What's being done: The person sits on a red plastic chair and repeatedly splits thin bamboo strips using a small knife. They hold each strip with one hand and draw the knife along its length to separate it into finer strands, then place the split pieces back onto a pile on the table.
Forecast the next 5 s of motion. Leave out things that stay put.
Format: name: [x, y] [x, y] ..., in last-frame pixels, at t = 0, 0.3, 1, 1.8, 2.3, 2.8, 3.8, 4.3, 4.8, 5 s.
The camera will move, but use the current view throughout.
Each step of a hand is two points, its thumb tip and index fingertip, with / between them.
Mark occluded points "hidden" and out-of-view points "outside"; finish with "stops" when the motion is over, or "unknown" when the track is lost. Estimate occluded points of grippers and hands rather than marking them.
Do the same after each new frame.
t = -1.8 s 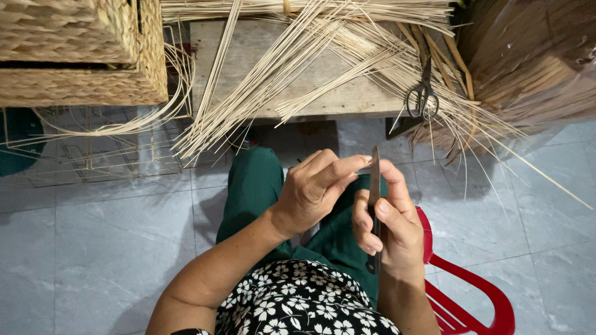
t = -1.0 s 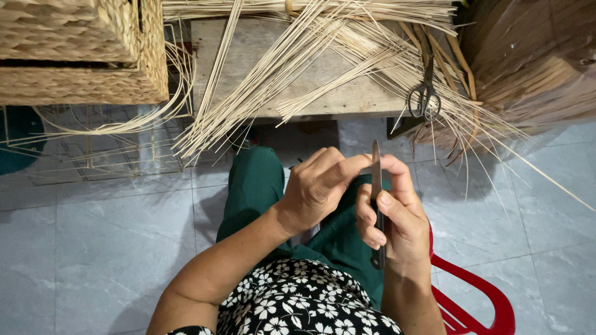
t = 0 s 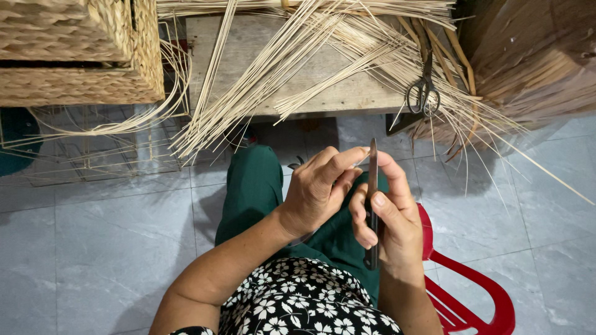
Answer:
small black-handled knife: [372, 205] [371, 205] [367, 199] [362, 193] [362, 192] [369, 190] [345, 207] [382, 190] [367, 173] [373, 166]
thin bamboo strip: [358, 165] [356, 165] [353, 168] [347, 173] [333, 195] [341, 172] [332, 173] [285, 115] [357, 155] [351, 157]
left hand: [354, 171]/[362, 147] [352, 170]/[361, 147] [350, 170]/[362, 146] [358, 173]/[358, 147] [346, 158]/[351, 150] [346, 163]/[355, 155] [342, 155]/[336, 151] [168, 94]/[174, 94] [260, 147]/[262, 144] [266, 161]/[264, 157]
right hand: [379, 195]/[376, 153] [378, 195]/[374, 153] [372, 189]/[372, 153] [367, 183]/[368, 150] [369, 182]/[365, 147] [374, 180]/[374, 146] [338, 179]/[338, 153] [384, 172]/[388, 158] [362, 150]/[353, 144] [361, 147]/[352, 146]

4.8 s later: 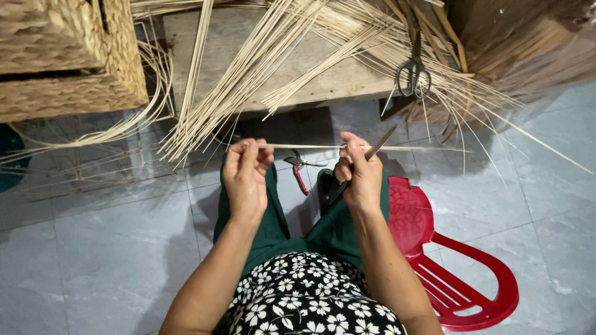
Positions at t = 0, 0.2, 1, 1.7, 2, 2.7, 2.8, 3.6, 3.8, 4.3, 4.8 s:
small black-handled knife: [361, 164] [367, 156] [364, 155] [340, 165] [333, 168] [378, 164] [363, 160] [401, 147] [404, 147] [401, 134] [401, 133]
thin bamboo strip: [349, 147] [344, 149] [347, 150] [311, 159] [307, 162] [299, 151] [297, 150] [300, 149] [294, 149] [313, 150] [323, 150]
thin split bamboo strand: hidden hidden [352, 154] [329, 151] [328, 152] [389, 99] [356, 119] [332, 166] [326, 165] [343, 169] [352, 166]
left hand: [251, 146]/[252, 143] [259, 160]/[256, 156] [312, 194]/[314, 196] [316, 183]/[315, 180] [314, 183]/[312, 181] [286, 178]/[294, 175] [307, 182]/[313, 177] [280, 208]/[283, 206] [274, 209]/[275, 208] [292, 215]/[291, 217] [310, 216]/[307, 217]
right hand: [354, 142]/[345, 136] [352, 139]/[345, 138] [340, 149]/[339, 138] [316, 162]/[316, 163] [311, 165]/[310, 161] [361, 147]/[364, 139] [337, 156]/[340, 149] [401, 129]/[399, 103] [399, 131]/[395, 105] [396, 132]/[403, 111] [396, 131]/[403, 114]

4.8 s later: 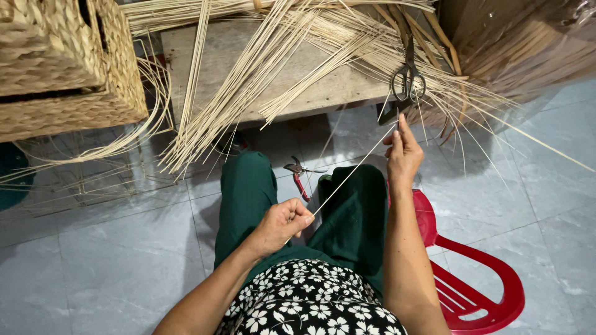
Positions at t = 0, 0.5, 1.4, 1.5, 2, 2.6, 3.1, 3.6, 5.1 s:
small black-handled knife: [399, 135] [378, 172] [374, 187] [376, 187] [380, 185] [379, 188] [380, 188] [380, 186] [399, 176]
thin bamboo strip: [322, 154] [296, 154] [263, 141] [262, 139] [228, 104] [215, 95] [204, 88] [228, 88] [236, 83]
thin split bamboo strand: [352, 169] [349, 98] [378, 142] [381, 140] [387, 142] [390, 143] [389, 145] [389, 138] [338, 171]
long bundle of bamboo strips: [239, 84] [239, 84] [239, 84] [239, 84] [250, 86] [265, 85] [262, 94] stops
left hand: [311, 219]/[308, 221] [296, 200]/[299, 199] [266, 150]/[278, 145] [265, 146]/[277, 143] [231, 111]/[228, 101] [245, 119]/[244, 114] [199, 118]/[190, 106] [226, 99]/[224, 93] [320, 200]/[325, 201]
right hand: [395, 133]/[401, 116] [378, 156]/[379, 144] [365, 174]/[360, 172] [368, 174]/[363, 173] [375, 176]/[370, 176] [379, 175]/[374, 175] [381, 175]/[374, 174] [379, 175]/[374, 174] [410, 153]/[400, 144]

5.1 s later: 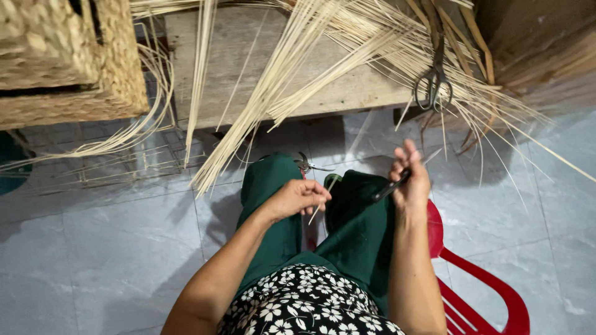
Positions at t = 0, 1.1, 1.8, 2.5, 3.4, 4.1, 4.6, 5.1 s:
small black-handled knife: [404, 177] [396, 175] [394, 175] [393, 175] [380, 180] [352, 166] [372, 196] [370, 193]
thin split bamboo strand: [343, 167] hidden hidden hidden [332, 110] [342, 140] [249, 69] [239, 88]
left hand: [323, 197]/[327, 198] [299, 110]/[293, 104] [304, 105]/[300, 101] [304, 102]/[304, 105] [318, 127]/[322, 125] [319, 178]/[324, 174] [240, 118]/[243, 114] [224, 113]/[228, 110]
right hand: [418, 154]/[408, 144] [399, 155]/[394, 147] [396, 157]/[391, 148] [397, 154]/[391, 146] [385, 152]/[378, 145] [338, 153]/[336, 154] [365, 176]/[360, 168] [365, 176]/[358, 167]

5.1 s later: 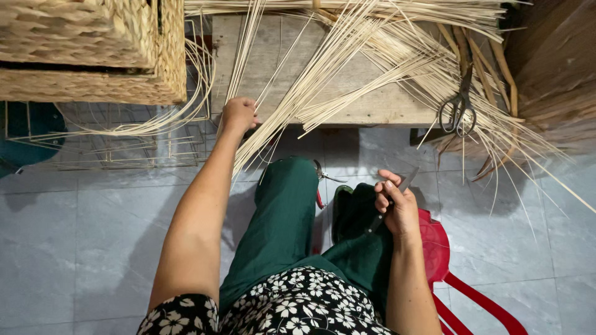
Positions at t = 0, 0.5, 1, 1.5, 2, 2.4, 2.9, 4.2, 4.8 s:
small black-handled knife: [391, 201] [392, 200] [392, 176] [413, 191] [426, 214] [421, 216] [418, 214] [415, 215] [328, 210]
thin split bamboo strand: [272, 82] [267, 90] [399, 175] [336, 122] [289, 83] [298, 95] stops
thin bamboo strip: hidden hidden hidden hidden hidden hidden hidden [355, 97] [309, 217]
left hand: [253, 105]/[256, 103] [246, 91]/[244, 92] [321, 205]/[323, 201] [305, 204]/[305, 203] [248, 119]/[246, 117] [278, 121]/[276, 112] [299, 124]/[293, 113] [315, 127]/[309, 128] [302, 233]/[298, 228]
right hand: [388, 183]/[382, 173] [388, 183]/[381, 173] [378, 166]/[378, 152] [418, 169]/[410, 154] [426, 192]/[421, 185] [424, 194]/[420, 186] [421, 192]/[417, 184] [416, 194]/[413, 185] [313, 200]/[308, 200]

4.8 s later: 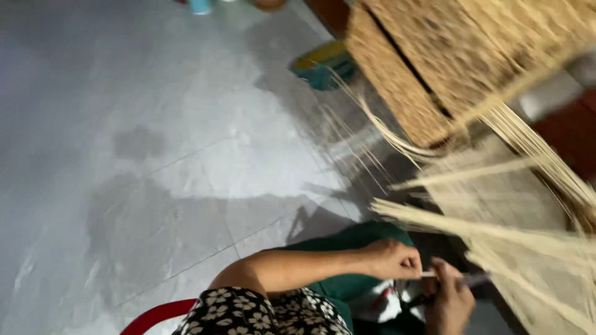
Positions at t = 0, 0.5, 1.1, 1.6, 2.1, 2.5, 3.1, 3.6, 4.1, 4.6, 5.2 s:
small black-handled knife: [447, 288] hidden hidden outside outside outside outside outside outside outside outside
thin bamboo strip: [433, 274] [403, 274] [482, 238] [542, 211] [528, 209] [531, 214] [562, 226] stops
thin bamboo strip: hidden hidden hidden hidden hidden hidden hidden hidden [580, 252] [557, 300] outside
left hand: [417, 276]/[414, 271] [397, 257]/[398, 253] [395, 240]/[394, 234] [456, 209]/[455, 204] [443, 194]/[438, 193] [448, 197]/[447, 191] [502, 260]/[509, 250] [506, 248]/[506, 241] [512, 254]/[515, 252] [540, 323]/[562, 327] outside
right hand: [445, 268]/[437, 264] [440, 243]/[434, 241] [483, 278]/[476, 273] outside outside outside outside outside outside outside outside

